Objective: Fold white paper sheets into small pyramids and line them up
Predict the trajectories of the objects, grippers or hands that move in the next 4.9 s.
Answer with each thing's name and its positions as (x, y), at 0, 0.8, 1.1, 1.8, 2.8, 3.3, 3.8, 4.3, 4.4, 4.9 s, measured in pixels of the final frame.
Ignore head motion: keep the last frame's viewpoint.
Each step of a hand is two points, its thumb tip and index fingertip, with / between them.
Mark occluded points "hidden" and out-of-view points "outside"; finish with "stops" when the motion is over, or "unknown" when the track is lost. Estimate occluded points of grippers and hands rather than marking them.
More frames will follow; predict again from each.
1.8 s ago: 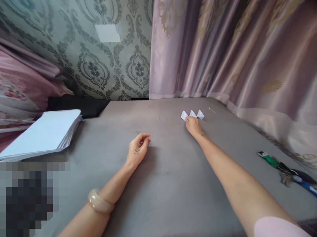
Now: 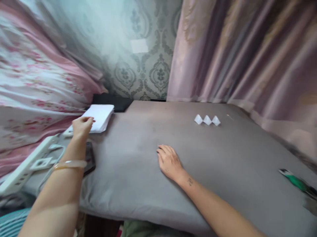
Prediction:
white paper sheet: (98, 116) (98, 116) (95, 114) (95, 114) (93, 116) (92, 116) (92, 116) (92, 116) (92, 116) (90, 114)

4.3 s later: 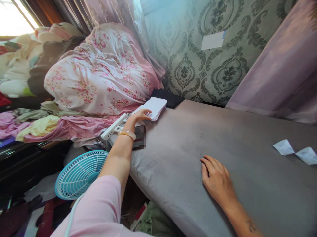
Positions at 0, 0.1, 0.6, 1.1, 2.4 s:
white paper sheet: (153, 107) (153, 107) (154, 105) (201, 147) (216, 149)
left hand: (151, 119)/(152, 113) (151, 119)/(152, 114) (155, 107)/(156, 107) (211, 173)/(216, 177) (200, 150)/(195, 152)
right hand: (204, 166)/(201, 159) (204, 166)/(201, 159) (204, 165)/(201, 159) (224, 171)/(223, 157) (229, 159)/(236, 169)

